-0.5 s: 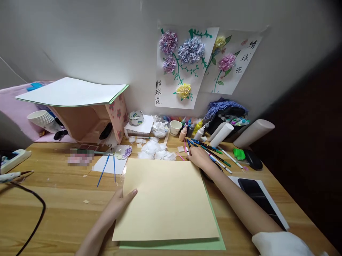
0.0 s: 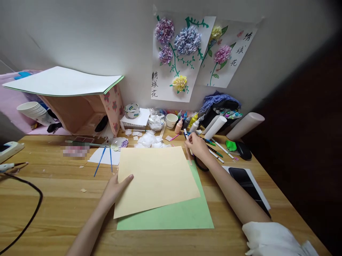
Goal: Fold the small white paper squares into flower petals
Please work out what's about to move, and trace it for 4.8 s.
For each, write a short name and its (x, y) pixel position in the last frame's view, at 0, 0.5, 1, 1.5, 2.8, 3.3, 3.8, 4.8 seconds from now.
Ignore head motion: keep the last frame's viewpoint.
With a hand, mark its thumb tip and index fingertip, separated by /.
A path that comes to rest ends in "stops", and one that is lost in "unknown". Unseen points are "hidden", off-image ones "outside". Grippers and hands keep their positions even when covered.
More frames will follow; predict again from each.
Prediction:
white brush pen with black tip: (188, 140) (164, 186) (165, 198) (176, 176) (145, 158) (147, 158) (150, 157) (150, 148)
small pen cap: hidden (155, 186) hidden hidden hidden hidden hidden (123, 172)
left hand: (134, 175)/(131, 171) (155, 188)/(154, 183) (138, 209)/(123, 218) (119, 166)/(121, 168) (129, 171)/(126, 175) (130, 171)/(126, 175) (129, 171)/(125, 176) (130, 170)/(125, 173)
right hand: (187, 141)/(188, 140) (166, 187)/(163, 186) (174, 199)/(170, 196) (173, 169)/(165, 167) (137, 160)/(138, 159) (140, 160)/(141, 161) (142, 160)/(144, 162) (141, 146)/(142, 153)

